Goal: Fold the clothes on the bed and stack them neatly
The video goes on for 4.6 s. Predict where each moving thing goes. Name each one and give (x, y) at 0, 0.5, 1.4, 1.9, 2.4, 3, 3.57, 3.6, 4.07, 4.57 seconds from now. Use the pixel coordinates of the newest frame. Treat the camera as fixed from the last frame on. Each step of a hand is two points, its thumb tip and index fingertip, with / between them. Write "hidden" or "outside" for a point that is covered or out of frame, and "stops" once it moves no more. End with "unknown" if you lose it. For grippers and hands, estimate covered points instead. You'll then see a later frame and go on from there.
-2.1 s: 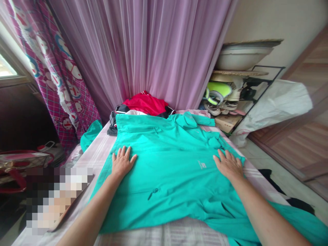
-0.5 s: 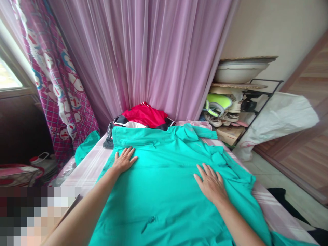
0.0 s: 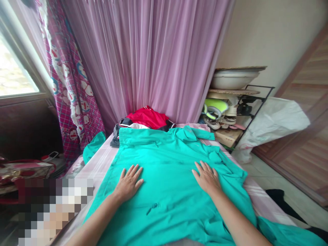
right hand: (195, 171)/(196, 163) (166, 194)/(166, 178) (157, 220)/(158, 191) (164, 198)/(163, 181) (219, 183)/(223, 176) (210, 183)/(211, 174) (210, 183)/(211, 174) (210, 183)/(211, 174) (210, 184)/(210, 174) (205, 163)/(208, 164)

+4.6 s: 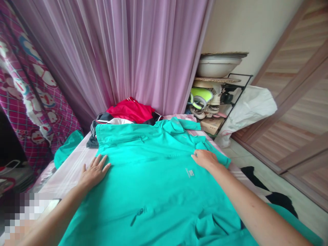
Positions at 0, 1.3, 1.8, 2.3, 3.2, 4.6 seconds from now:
turquoise zip jacket: (154, 174) hidden (151, 163) stops

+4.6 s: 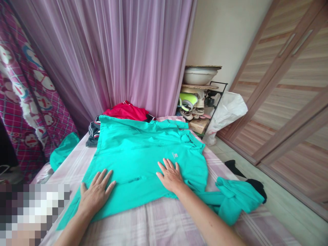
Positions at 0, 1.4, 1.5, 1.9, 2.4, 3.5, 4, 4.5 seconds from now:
right hand: (157, 173)/(158, 163) (193, 167)/(195, 160) (193, 167)/(195, 160) (194, 168)/(195, 161) (194, 167)/(195, 161) (151, 184)/(152, 169) (171, 177)/(167, 173) (206, 176)/(207, 178)

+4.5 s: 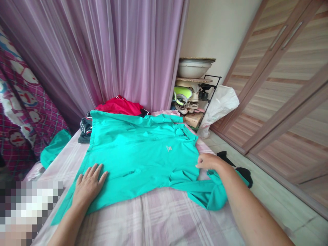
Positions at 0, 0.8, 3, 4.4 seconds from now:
left hand: (104, 175)/(102, 165) (105, 174)/(102, 165) (135, 109)/(129, 109) (160, 184)/(163, 187)

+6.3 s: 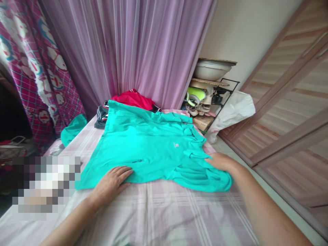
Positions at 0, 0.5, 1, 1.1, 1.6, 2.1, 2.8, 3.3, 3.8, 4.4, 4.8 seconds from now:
turquoise zip jacket: (148, 143) (150, 135) (149, 136) (150, 136) (149, 140) (150, 146) (147, 147) (148, 143) (149, 144) (151, 144) (151, 146)
left hand: (131, 183)/(135, 172) (112, 151)/(108, 151) (99, 150)/(94, 145) (99, 150)/(93, 149) (89, 152)/(86, 151) (110, 156)/(109, 155) (112, 160)/(111, 158) (121, 157)/(117, 159) (121, 157)/(115, 160) (171, 120)/(164, 118) (161, 109)/(159, 109)
right hand: (203, 159)/(203, 160) (206, 101)/(201, 106) (194, 146)/(197, 153) (196, 155)/(198, 160) (202, 154)/(201, 156) (183, 131)/(186, 130) (166, 125)/(168, 121) (201, 159)/(204, 164) (192, 148)/(191, 148) (193, 148)/(193, 151) (192, 148)/(194, 153)

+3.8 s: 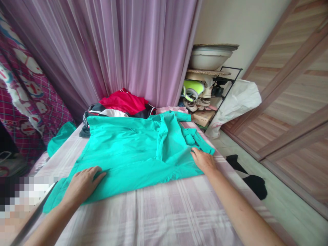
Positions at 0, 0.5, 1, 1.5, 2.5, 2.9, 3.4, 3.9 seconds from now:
left hand: (107, 172)/(101, 175) (165, 122)/(157, 119) (153, 109)/(152, 109) (142, 148)/(142, 142) (151, 189)/(156, 175) (150, 194)/(157, 178) (147, 191)/(154, 175) (102, 186)/(108, 170)
right hand: (191, 152)/(191, 151) (192, 152)/(192, 155) (192, 152)/(194, 157) (194, 151)/(194, 153) (185, 172)/(183, 165) (190, 176)/(189, 177) (173, 163)/(173, 154) (182, 162)/(182, 153)

